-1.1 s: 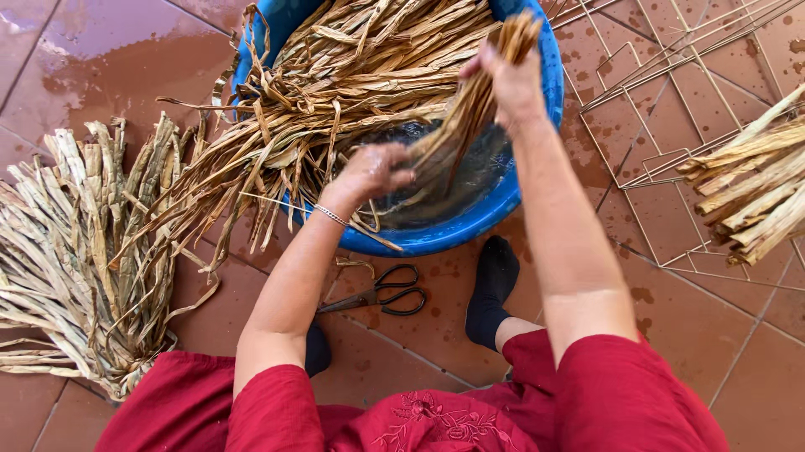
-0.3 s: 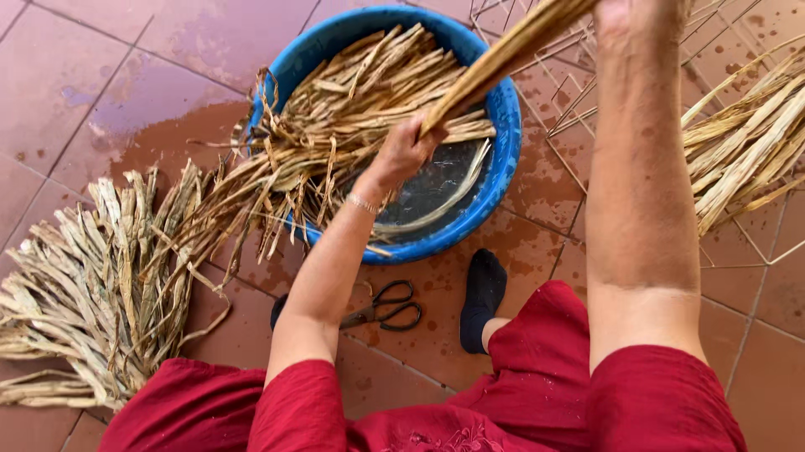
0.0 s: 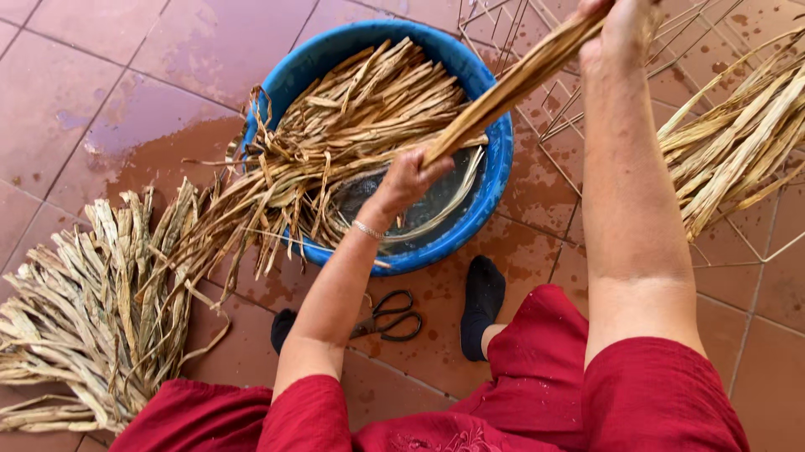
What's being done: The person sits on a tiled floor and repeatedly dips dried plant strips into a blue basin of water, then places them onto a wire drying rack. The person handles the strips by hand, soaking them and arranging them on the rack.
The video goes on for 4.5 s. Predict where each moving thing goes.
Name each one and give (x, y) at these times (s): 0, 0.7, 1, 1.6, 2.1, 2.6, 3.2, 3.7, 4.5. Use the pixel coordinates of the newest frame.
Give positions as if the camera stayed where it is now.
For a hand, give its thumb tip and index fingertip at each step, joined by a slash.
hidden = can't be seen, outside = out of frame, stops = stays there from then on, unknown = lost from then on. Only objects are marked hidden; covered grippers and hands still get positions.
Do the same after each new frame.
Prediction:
bunch of tan plant strips: (513, 88) (449, 169) (457, 159) (475, 131) (491, 126) (482, 143) (477, 152) (475, 155) (474, 144)
left hand: (450, 168)/(441, 170) (436, 182)/(424, 190) (443, 172)/(432, 184) (470, 148)/(471, 167) (489, 140)/(482, 152) (483, 161)/(482, 175) (474, 167)/(474, 181) (448, 200)/(445, 208) (391, 223)/(387, 188)
right hand: outside (521, 68)/(584, 29) (438, 155)/(440, 188) (478, 97)/(466, 111) (494, 79)/(482, 98) (503, 76)/(486, 96) (499, 77)/(485, 97) (521, 58)/(504, 76) (467, 54)/(456, 76)

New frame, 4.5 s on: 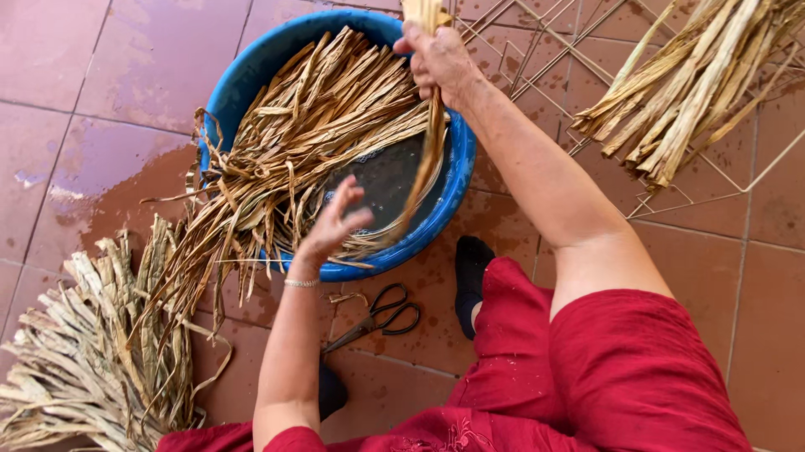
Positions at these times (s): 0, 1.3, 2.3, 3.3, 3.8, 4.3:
bunch of tan plant strips: (434, 119) (247, 168) (499, 132) (737, 136) (704, 146) hidden
left hand: (367, 216)/(358, 180) (52, 148)/(55, 149) (452, 191)/(486, 167) (356, 257)/(356, 216) (362, 262)/(363, 221) (354, 227)/(355, 212)
right hand: (407, 27)/(402, 53) (399, 152)/(396, 141) (492, 125)/(491, 116) (777, 73)/(787, 62) (761, 83)/(763, 79) unknown

